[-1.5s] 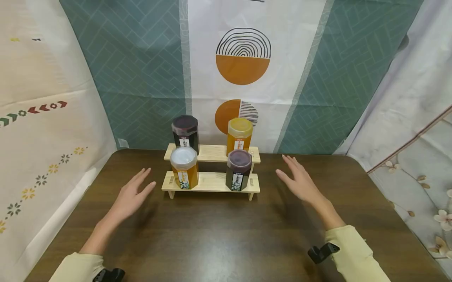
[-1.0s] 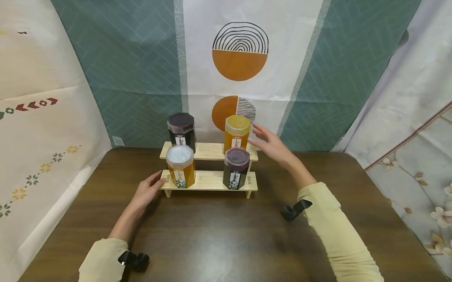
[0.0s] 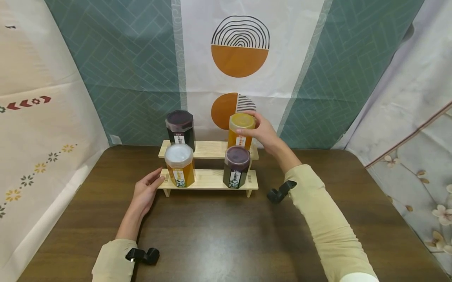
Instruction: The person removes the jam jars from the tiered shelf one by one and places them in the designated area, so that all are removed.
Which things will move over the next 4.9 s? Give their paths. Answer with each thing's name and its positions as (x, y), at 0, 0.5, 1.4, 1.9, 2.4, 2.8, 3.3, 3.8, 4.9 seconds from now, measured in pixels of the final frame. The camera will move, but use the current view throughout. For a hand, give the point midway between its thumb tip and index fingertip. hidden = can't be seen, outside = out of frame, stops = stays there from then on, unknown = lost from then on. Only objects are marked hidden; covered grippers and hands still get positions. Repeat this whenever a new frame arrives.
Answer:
yellow-lidded orange jam jar: (241, 130) (267, 133) (268, 156) (266, 155) (261, 155) stops
black-lidded dark jam jar: (181, 128) (181, 128) (181, 128) (181, 128) (181, 128) (181, 128) (182, 129) (184, 130) (240, 117)
right hand: (238, 121) (264, 121) (270, 146) (268, 148) (262, 122) (221, 110) (179, 119) (178, 122) (239, 104)

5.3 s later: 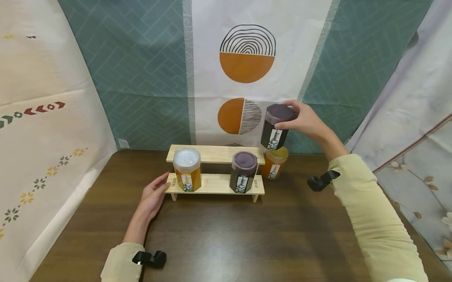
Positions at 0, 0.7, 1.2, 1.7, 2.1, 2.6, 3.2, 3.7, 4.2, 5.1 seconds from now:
black-lidded dark jam jar: (277, 127) (310, 145) (305, 164) (304, 166) (305, 161) stops
purple-lidded dark jam jar: (243, 172) (243, 172) (243, 172) (243, 172) (243, 172) (243, 172) (243, 172) (244, 172) (256, 169) (281, 181)
right hand: (276, 115) (312, 135) (307, 156) (307, 157) (311, 139) (264, 152) (240, 162) (239, 162) (251, 158) (278, 172)

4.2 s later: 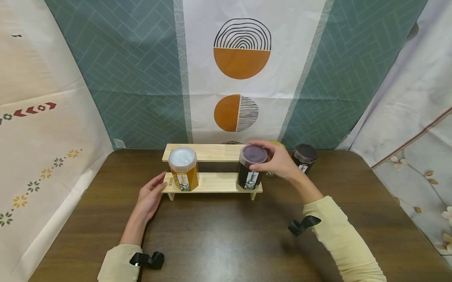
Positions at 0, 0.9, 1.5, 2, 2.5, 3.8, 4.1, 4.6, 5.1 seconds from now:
purple-lidded dark jam jar: (251, 167) (278, 178) (275, 182) stops
white-lidded amber jam jar: (184, 169) (184, 169) (184, 169) (184, 169) (184, 169) (190, 170) (202, 165) (237, 155) (277, 149)
right hand: (248, 156) (276, 169) (275, 175) (269, 160) (213, 153) (183, 158) (195, 154) (233, 141) (276, 135)

